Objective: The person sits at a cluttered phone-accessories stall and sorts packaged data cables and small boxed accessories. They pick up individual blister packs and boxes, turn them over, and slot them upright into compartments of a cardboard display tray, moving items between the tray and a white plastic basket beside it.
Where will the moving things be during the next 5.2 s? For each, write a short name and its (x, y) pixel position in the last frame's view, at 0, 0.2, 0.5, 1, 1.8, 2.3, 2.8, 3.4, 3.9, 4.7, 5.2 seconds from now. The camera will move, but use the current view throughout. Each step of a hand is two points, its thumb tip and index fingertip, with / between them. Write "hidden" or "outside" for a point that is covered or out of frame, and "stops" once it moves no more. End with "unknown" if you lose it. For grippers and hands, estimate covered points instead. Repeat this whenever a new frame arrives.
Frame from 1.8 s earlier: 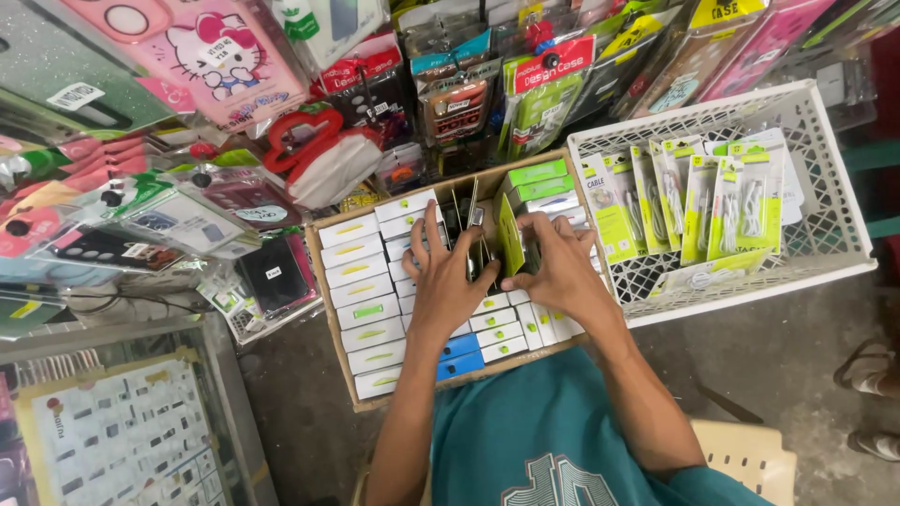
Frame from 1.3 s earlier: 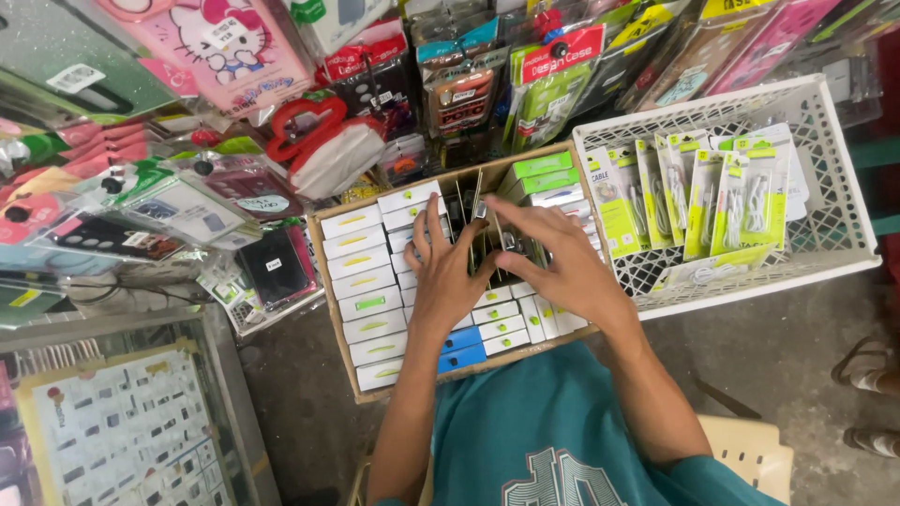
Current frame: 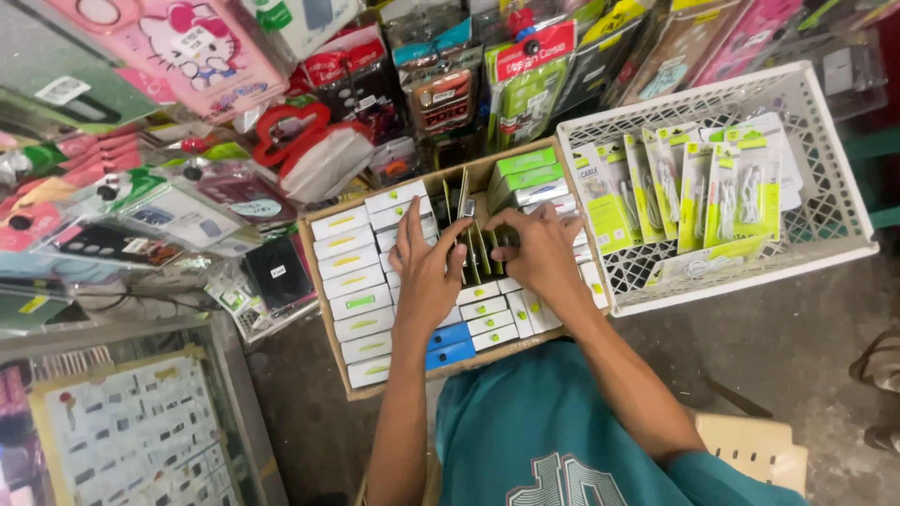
white and lime data cable blister pack: (603, 198) (603, 198) (603, 198) (611, 196) (652, 183) (596, 197) (633, 205) (537, 148) (489, 169) (493, 168) (495, 182)
left hand: (461, 247)/(470, 225) (472, 254)/(471, 230) (476, 258)/(465, 232) (528, 228)/(533, 217) (680, 231)/(642, 184) (652, 226)/(641, 196) (630, 238)/(642, 161) (475, 179)/(471, 146) (462, 176)/(457, 158) (468, 187)/(457, 160) (465, 192)/(458, 161)
right hand: (496, 255)/(490, 227) (497, 254)/(485, 216) (500, 260)/(487, 223) (619, 181)/(626, 155) (683, 217)/(700, 181) (652, 247)/(664, 213) (615, 250)/(692, 120) (535, 185)/(555, 88) (491, 200)/(488, 129) (491, 199)/(487, 127) (496, 223)/(481, 119)

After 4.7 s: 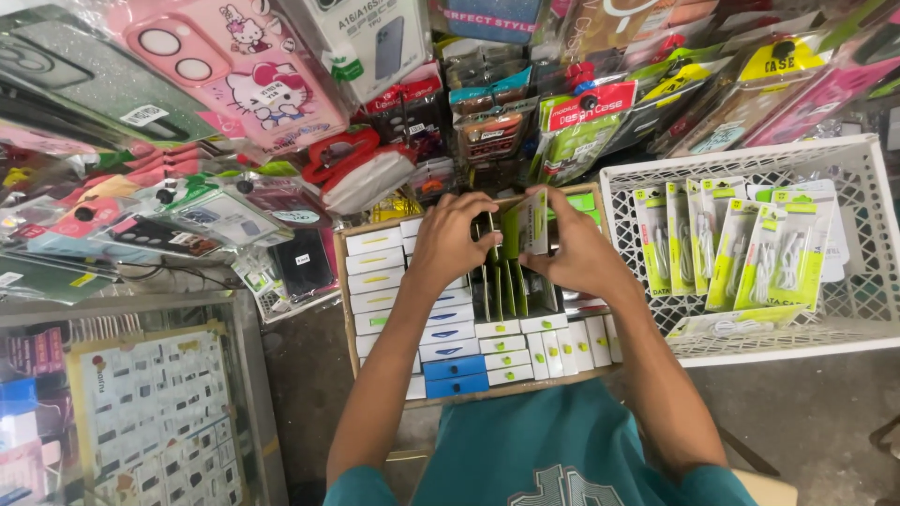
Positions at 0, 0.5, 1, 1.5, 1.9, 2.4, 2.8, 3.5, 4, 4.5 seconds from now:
white and lime data cable blister pack: (527, 226) (529, 253) (542, 235) (543, 232) (598, 224) (574, 223) (536, 263) (511, 274) (482, 273) (486, 270)
left hand: (500, 241)/(493, 212) (496, 244)/(494, 213) (495, 247)/(494, 201) (473, 256)/(480, 245) (473, 221)/(481, 199) (472, 242)/(483, 228) (496, 299)/(482, 227) (480, 299)/(479, 238) (496, 309)/(471, 227) (490, 314)/(495, 229)
right hand: (522, 261)/(529, 191) (525, 299)/(527, 200) (535, 275)/(546, 202) (523, 268)/(581, 174) (599, 254)/(675, 178) (567, 250)/(634, 168) (531, 308)/(560, 204) (514, 314)/(514, 217) (489, 314)/(465, 222) (501, 245)/(496, 228)

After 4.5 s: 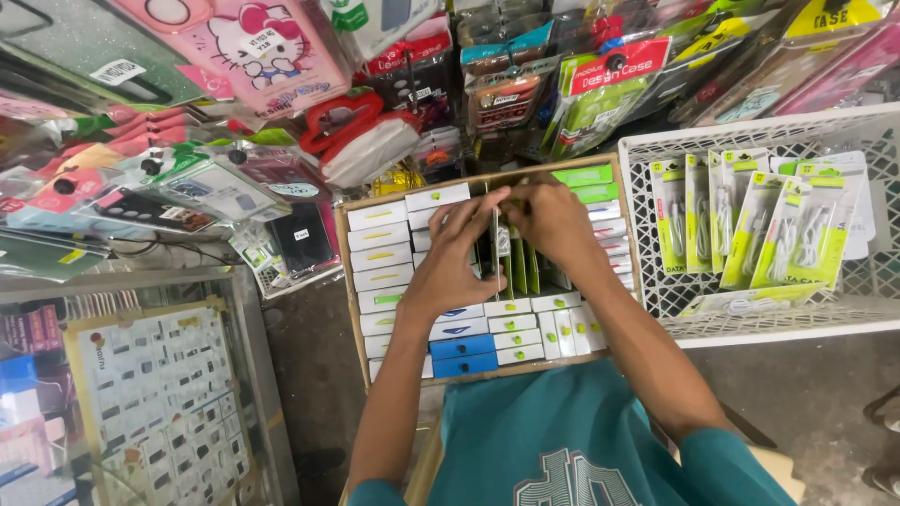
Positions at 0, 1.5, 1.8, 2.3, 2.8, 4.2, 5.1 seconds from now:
left hand: (500, 282)/(507, 192) (492, 236)/(491, 193) (502, 248)/(499, 209) (479, 239)/(495, 202) (502, 261)/(495, 208) (496, 250)/(493, 206) (497, 254)/(494, 232)
right hand: (510, 211)/(504, 194) (517, 234)/(502, 207) (524, 207)/(516, 189) (508, 229)/(511, 212) (508, 220)/(512, 220) (516, 212)/(506, 190) (536, 234)/(537, 191)

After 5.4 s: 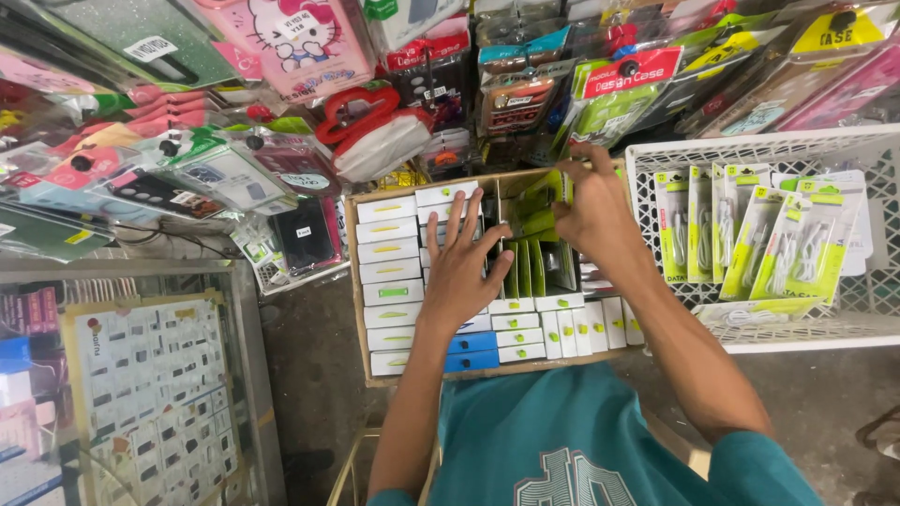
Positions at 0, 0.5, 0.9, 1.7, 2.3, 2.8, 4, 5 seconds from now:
lime green earphone blister pack: (537, 205) (534, 199) (529, 192) (521, 197) (525, 199) (544, 190) (566, 178) (538, 198)
left hand: (509, 255)/(507, 239) (510, 257)/(508, 244) (508, 257)/(506, 245) (531, 231)/(526, 185) (531, 242)/(530, 193) (559, 239)/(551, 155) (536, 231)/(537, 141) (517, 214)/(545, 150)
right hand: (564, 208)/(558, 165) (534, 205)/(531, 171) (532, 206)/(556, 133) (517, 200)/(525, 166) (524, 199)/(529, 172) (554, 212)/(550, 157) (586, 177)/(595, 128) (557, 222)/(558, 160)

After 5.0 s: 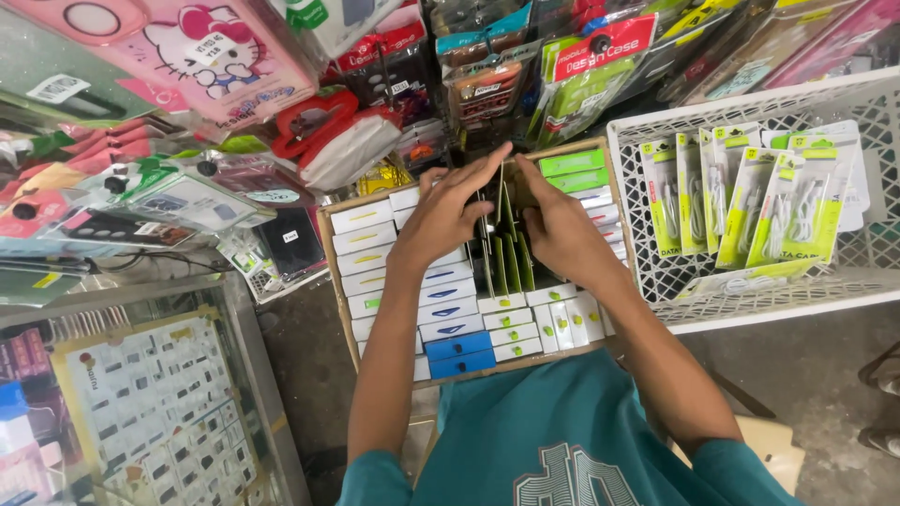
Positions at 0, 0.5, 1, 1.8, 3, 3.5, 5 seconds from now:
lime green earphone blister pack: (506, 194) (501, 196) (497, 193) (520, 184) (513, 194) (494, 189) (496, 223)
left hand: (488, 211)/(507, 144) (481, 208)/(478, 133) (486, 221)/(478, 145) (480, 212)/(471, 151) (480, 211)/(477, 160) (480, 215)/(473, 156) (489, 265)/(482, 197)
right hand: (529, 216)/(522, 152) (508, 215)/(499, 156) (490, 193)/(494, 158) (541, 162)/(544, 131) (505, 183)/(507, 174) (483, 191)/(487, 166) (501, 233)/(497, 202)

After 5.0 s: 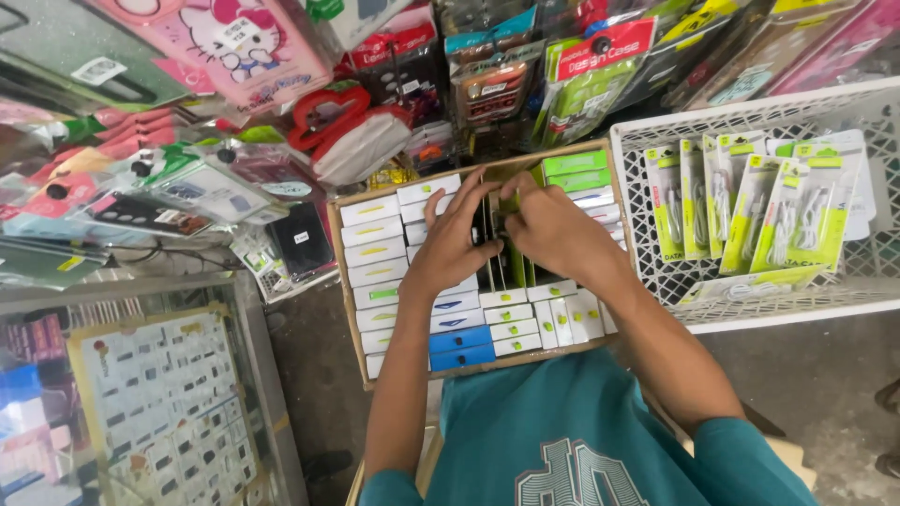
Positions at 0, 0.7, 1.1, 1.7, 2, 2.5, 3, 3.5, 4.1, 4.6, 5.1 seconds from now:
lime green earphone blister pack: (509, 211) (522, 190) (517, 200) (546, 180) (559, 178) (540, 198) (579, 182) (568, 196) (541, 214) (529, 222) (526, 214)
left hand: (500, 255)/(496, 188) (498, 251)/(491, 184) (494, 263)/(497, 184) (529, 253)/(525, 216) (527, 249)/(533, 247) (521, 216)/(526, 191) (524, 187)/(510, 155) (522, 291)/(539, 250) (527, 284)/(533, 261) (509, 252)/(495, 200) (523, 249)/(505, 175)
right hand: (513, 220)/(510, 191) (507, 231)/(521, 217) (502, 219)/(500, 194) (572, 162)/(575, 130) (588, 168)/(590, 119) (548, 198)/(546, 168) (582, 187)/(590, 193) (572, 200)/(573, 193) (539, 224)/(546, 182) (529, 233)/(526, 185) (508, 216)/(516, 204)

